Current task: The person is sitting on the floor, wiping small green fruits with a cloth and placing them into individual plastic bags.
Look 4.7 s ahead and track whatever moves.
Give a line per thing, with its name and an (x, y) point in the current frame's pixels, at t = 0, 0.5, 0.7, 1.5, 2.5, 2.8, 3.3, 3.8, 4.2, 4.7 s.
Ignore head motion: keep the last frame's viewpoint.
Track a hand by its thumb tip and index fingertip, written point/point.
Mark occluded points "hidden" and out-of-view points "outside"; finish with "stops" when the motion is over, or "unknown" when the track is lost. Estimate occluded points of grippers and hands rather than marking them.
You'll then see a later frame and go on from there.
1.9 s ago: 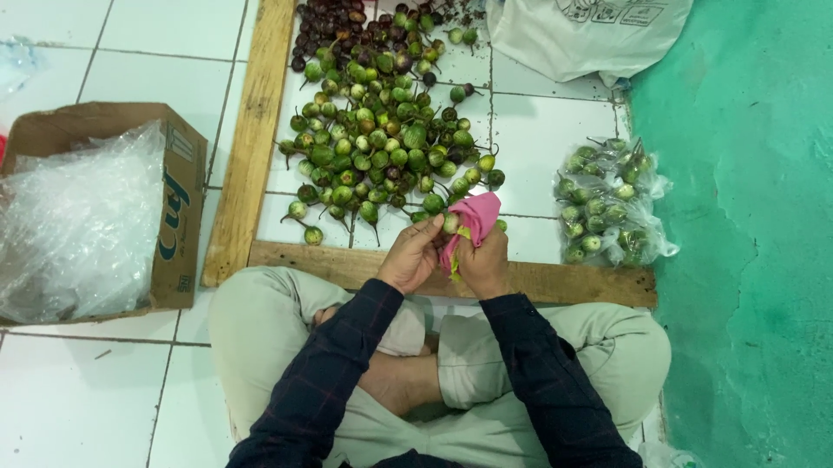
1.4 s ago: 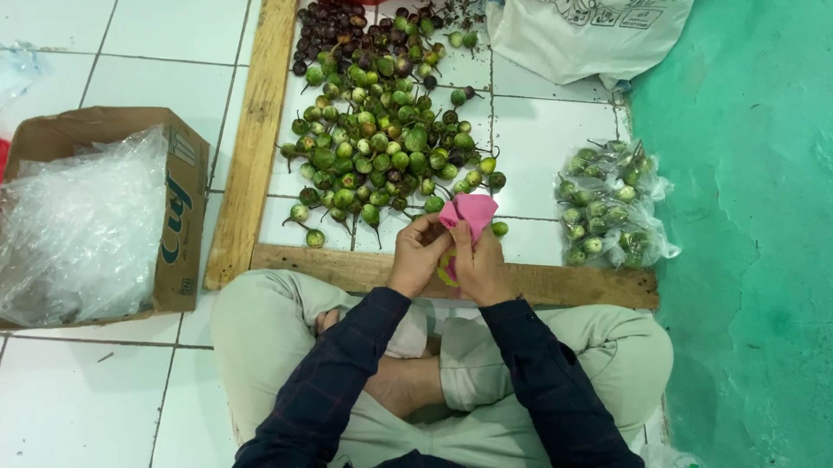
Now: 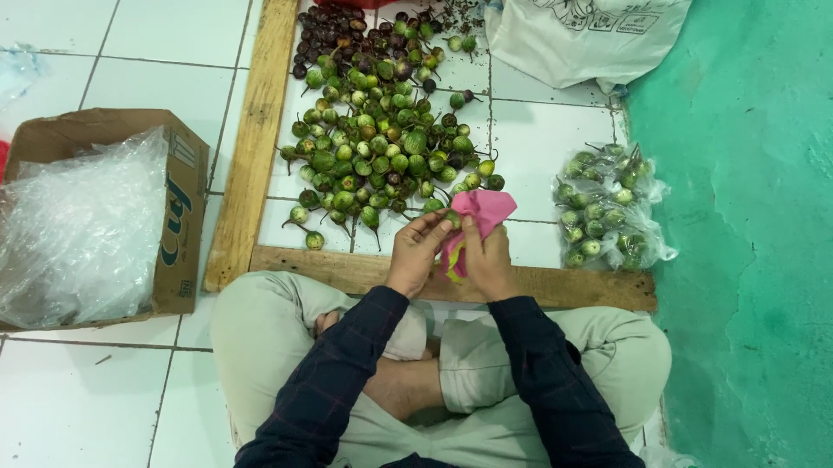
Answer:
pink cloth with yellow trim: (479, 216) (441, 230) (455, 224) (463, 220) (474, 216) (482, 212) (444, 262) (438, 266) (430, 271) (441, 273)
small round green fruit: (452, 220) (434, 206) (425, 203) hidden (455, 233) (417, 242) (404, 257) (393, 269) stops
left hand: (449, 222)/(449, 215) (423, 211)/(430, 210) (412, 202)/(422, 201) (452, 231)/(434, 195) (445, 232)/(446, 219) (415, 240)/(412, 231) (386, 267)/(387, 264) (386, 275)/(382, 261) (372, 274)/(363, 260) (171, 232)/(168, 225)
right hand: (471, 222)/(463, 217) (439, 247)/(439, 226) (455, 237)/(457, 214) (448, 230)/(458, 206) (466, 216)/(462, 228) (476, 208)/(475, 227) (431, 273)/(451, 261) (427, 279)/(454, 252) (423, 261)/(432, 249) (242, 256)/(241, 252)

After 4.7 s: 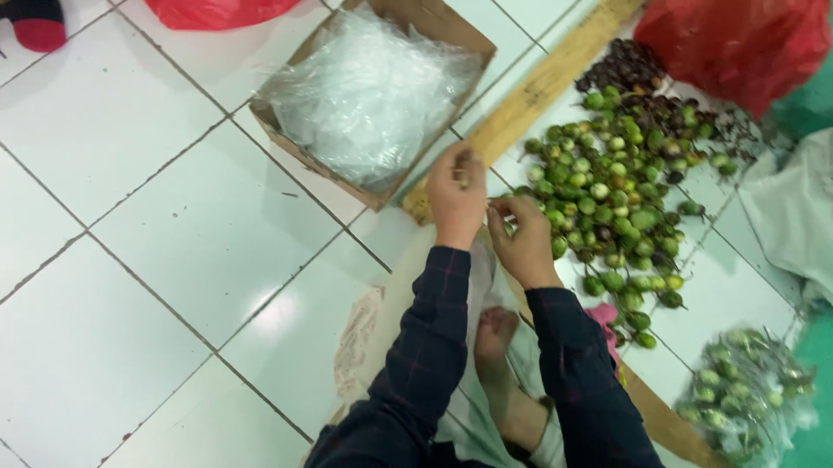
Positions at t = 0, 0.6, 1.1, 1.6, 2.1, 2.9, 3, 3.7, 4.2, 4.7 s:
small clear plastic bag: hidden hidden (420, 99) (452, 127) (605, 202) (648, 317) (652, 308) (637, 278) (638, 298) (638, 288)
left hand: (474, 155)/(467, 145) (351, 137)/(357, 121) (367, 132)/(376, 119) (386, 117)/(401, 98) (579, 186)/(585, 182) (638, 307)/(651, 308) (639, 298)/(658, 297) (602, 279)/(610, 272) (609, 301)/(617, 284) (619, 292)/(623, 292)
right hand: (490, 211)/(490, 206) (390, 161)/(404, 156) (395, 136)/(416, 95) (467, 124)/(482, 74) (603, 213)/(655, 169) (677, 323)/(651, 327) (657, 317)/(647, 324) (643, 316)/(640, 306) (625, 327)/(647, 294) (640, 312)/(659, 307)

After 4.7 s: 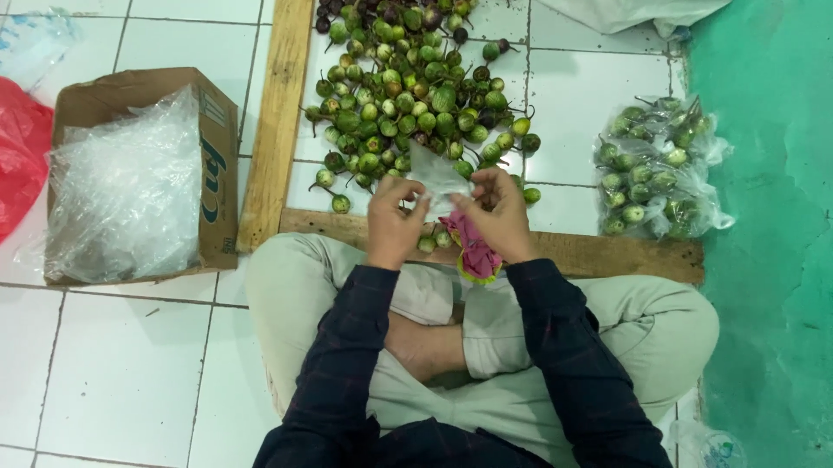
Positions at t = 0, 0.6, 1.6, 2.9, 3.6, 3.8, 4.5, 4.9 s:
small clear plastic bag: (437, 179) (413, 185) (439, 181) (436, 184) (438, 195) (439, 203) (421, 188) (424, 188)
small round green fruit: (414, 235) (414, 235) (414, 235) (414, 235) hidden hidden (414, 238) (447, 195)
small round green fruit: (427, 244) (427, 244) (427, 244) (438, 243) (452, 192) (450, 195) hidden hidden
small round green fruit: (444, 239) (444, 239) (458, 196) hidden hidden hidden hidden hidden
left hand: (424, 196)/(424, 193) (394, 188)/(399, 174) (430, 191)/(427, 177) (413, 185)/(418, 181) (432, 190)/(435, 185) (428, 188)/(433, 186) (398, 180)/(406, 179) (402, 181)/(408, 180)
right hand: (456, 197)/(472, 179) (475, 240)/(480, 223) (455, 202)/(447, 181) (441, 254)/(433, 233) (449, 199)/(453, 181) (443, 202)/(448, 185) (417, 248)/(406, 234) (442, 203)/(446, 179)

